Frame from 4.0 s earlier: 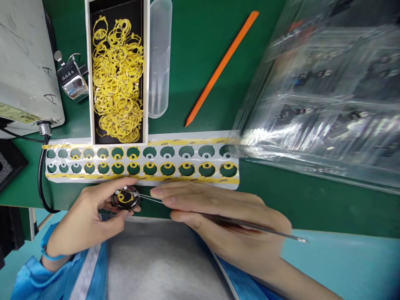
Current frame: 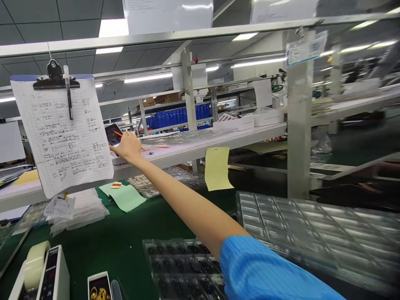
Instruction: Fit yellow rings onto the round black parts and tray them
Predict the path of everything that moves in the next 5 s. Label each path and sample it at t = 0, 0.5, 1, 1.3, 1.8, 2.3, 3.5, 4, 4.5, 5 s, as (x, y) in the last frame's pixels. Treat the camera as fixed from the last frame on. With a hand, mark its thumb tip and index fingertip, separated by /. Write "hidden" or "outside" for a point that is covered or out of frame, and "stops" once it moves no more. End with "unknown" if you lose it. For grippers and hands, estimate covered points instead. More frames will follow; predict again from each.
round black part: hidden hidden outside outside outside (101, 294) (111, 298) (111, 296) (111, 297) (107, 291)
orange plastic stick: (120, 135) (151, 181) (196, 247) (204, 274) (170, 297) outside (134, 281) (133, 278) (136, 281) (184, 260)
small grey disc: hidden hidden hidden hidden hidden outside (113, 298) (115, 296) (113, 295) (173, 273)
right hand: (109, 146)/(122, 138) (117, 143)/(124, 146) (179, 243)/(182, 262) (200, 276)/(207, 279) (160, 279)/(152, 282) (120, 296)/(112, 288) (116, 289)/outside (113, 282)/outside (113, 286)/outside (169, 265)/(179, 276)

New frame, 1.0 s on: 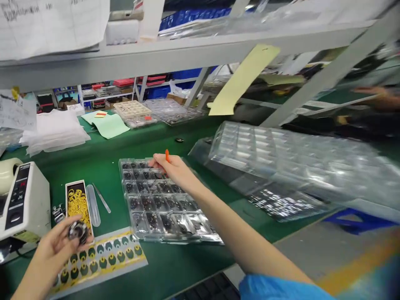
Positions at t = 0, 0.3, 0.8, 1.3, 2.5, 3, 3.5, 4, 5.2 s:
round black part: (78, 232) (92, 209) (90, 205) (70, 199) (82, 200) (82, 199) (81, 199) (78, 195) (81, 201)
orange plastic stick: (168, 156) (160, 174) (133, 190) (109, 200) (101, 184) (98, 182) (104, 184) (152, 166) (93, 201)
small grey disc: hidden hidden hidden (77, 204) (83, 199) (83, 200) (81, 199) (141, 176) hidden
left hand: (85, 227)/(84, 213) (94, 210)/(95, 196) (94, 205)/(101, 207) (79, 204)/(84, 212) (82, 206)/(84, 184) (84, 208)/(94, 207) (84, 211)/(91, 208) (79, 198)/(81, 198) (92, 211)/(92, 215)
right hand: (154, 154)/(150, 168) (157, 175)/(162, 176) (130, 180)/(122, 183) (90, 198)/(82, 194) (87, 193)/(93, 203) (82, 190)/(92, 204) (82, 192)/(89, 205) (139, 171)/(144, 177) (92, 203)/(98, 215)

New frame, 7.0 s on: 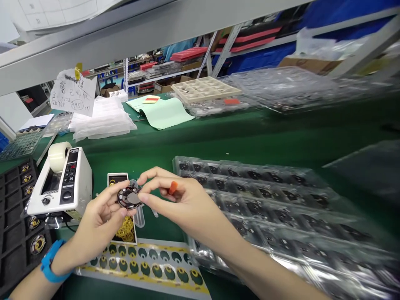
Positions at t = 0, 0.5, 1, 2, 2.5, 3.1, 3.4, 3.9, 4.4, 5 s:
round black part: (129, 197) (130, 198) (129, 198) (122, 195) (127, 207) (127, 210) (127, 204) (121, 213) (121, 203) (124, 202)
orange plastic stick: (173, 188) (165, 194) (159, 203) (188, 242) (164, 226) (165, 230) (164, 226) (164, 224) (162, 226) (151, 212)
small grey disc: (132, 198) (132, 197) (130, 199) (123, 194) hidden hidden hidden hidden hidden hidden
left hand: (128, 207)/(133, 183) (130, 206)/(136, 184) (132, 201)/(134, 190) (128, 193)/(117, 193) (131, 207)/(133, 196) (128, 212)/(134, 199) (128, 203)/(127, 200) (127, 210)/(121, 210) (130, 203)/(124, 205) (121, 209)/(127, 197)
right hand: (140, 192)/(145, 206) (138, 192)/(139, 205) (137, 193)/(139, 206) (137, 222)/(133, 229) (140, 210)/(131, 203) (139, 210)/(133, 209) (138, 204)/(134, 201) (140, 202)/(134, 213) (132, 202)/(145, 218) (125, 198)/(137, 215)

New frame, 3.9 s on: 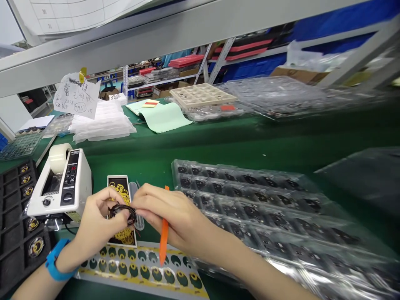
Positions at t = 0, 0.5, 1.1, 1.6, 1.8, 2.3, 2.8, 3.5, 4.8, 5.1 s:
round black part: (123, 215) (122, 205) (125, 205) (136, 199) (141, 196) (139, 196) (137, 199) (136, 210) (139, 232) (150, 166)
orange plastic stick: (165, 227) (163, 228) (152, 214) (172, 202) (180, 197) (164, 193) (161, 195) (160, 203) (166, 210) (154, 162)
left hand: (128, 212)/(122, 212) (132, 205)/(125, 207) (121, 211)/(128, 199) (51, 228)/(57, 242) (64, 228)/(62, 239) (80, 205)/(83, 223) (77, 212)/(76, 232) (128, 207)/(122, 227) (148, 248)/(145, 204) (34, 248)/(40, 250)
right hand: (142, 204)/(135, 215) (134, 205)/(146, 220) (127, 200)/(139, 218) unknown

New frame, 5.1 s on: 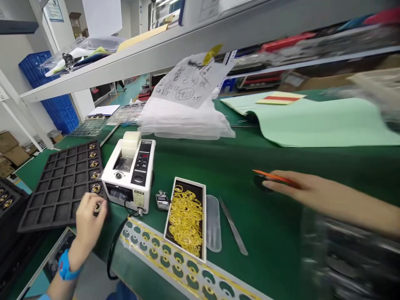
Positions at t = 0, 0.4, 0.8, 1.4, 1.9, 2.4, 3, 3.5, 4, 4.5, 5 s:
round black part: (264, 181) (349, 190) outside stops
round black part: (97, 207) (97, 207) (174, 181) (224, 164) (220, 171) (221, 176) (222, 190) (224, 194) (235, 201) (215, 180) (203, 160)
orange plastic stick: (278, 178) (242, 176) outside outside outside (285, 239) hidden (303, 259) (282, 231) (356, 235) (369, 202)
yellow ring: (97, 207) (97, 207) (174, 180) (223, 163) (220, 171) (221, 176) (221, 188) (217, 191) (230, 200) (253, 209) hidden
left hand: (103, 202)/(105, 206) (97, 203)/(94, 205) (180, 175)/(155, 176) (222, 163)/(220, 143) (225, 167)/(219, 151) (227, 172)/(221, 157) (246, 193)/(233, 183) (240, 197)/(231, 190) (236, 217)/(253, 189) (227, 193)/(218, 167) (209, 172)/(209, 144)
right hand: (260, 173)/(263, 183) (235, 178)/(233, 184) outside/(315, 223) (314, 206)/(285, 196) (298, 217)/(267, 199) (273, 225)/(230, 195) unknown

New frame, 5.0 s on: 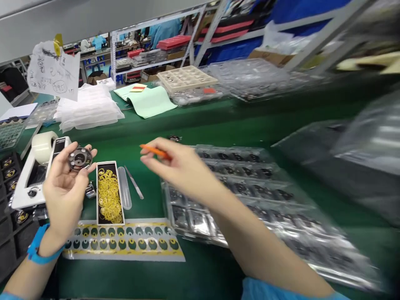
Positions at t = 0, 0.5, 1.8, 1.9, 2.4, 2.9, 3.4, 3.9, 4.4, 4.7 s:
round black part: (80, 159) (103, 166) (109, 169) (112, 170) (121, 178) (120, 175) (120, 176) (116, 178) (113, 175) (112, 180)
orange plastic stick: (156, 152) (179, 164) (223, 233) (222, 235) (179, 175) (150, 163) (140, 168) (134, 169) (130, 169) (151, 208)
small grey disc: hidden (171, 176) (142, 183) (142, 183) (142, 183) (142, 183) (142, 183) (142, 183) (142, 183) hidden
small grey disc: hidden hidden hidden hidden (145, 182) (121, 175) (120, 176) hidden hidden hidden
left hand: (89, 167)/(79, 145) (110, 169)/(102, 153) (118, 171)/(110, 156) (120, 172)/(114, 158) (119, 181)/(122, 161) (119, 184)/(122, 159) (121, 181)/(123, 166) (117, 175)/(117, 169) (121, 175)/(122, 175) (116, 177)/(105, 178)
right hand: (143, 158)/(142, 162) (176, 171)/(180, 173) (233, 231)/(234, 237) (236, 235)/(229, 237) (151, 176)/(150, 189) (126, 171)/(130, 183) (127, 172)/(130, 182) (124, 173)/(122, 171) (125, 170)/(125, 173) (129, 191)/(119, 191)

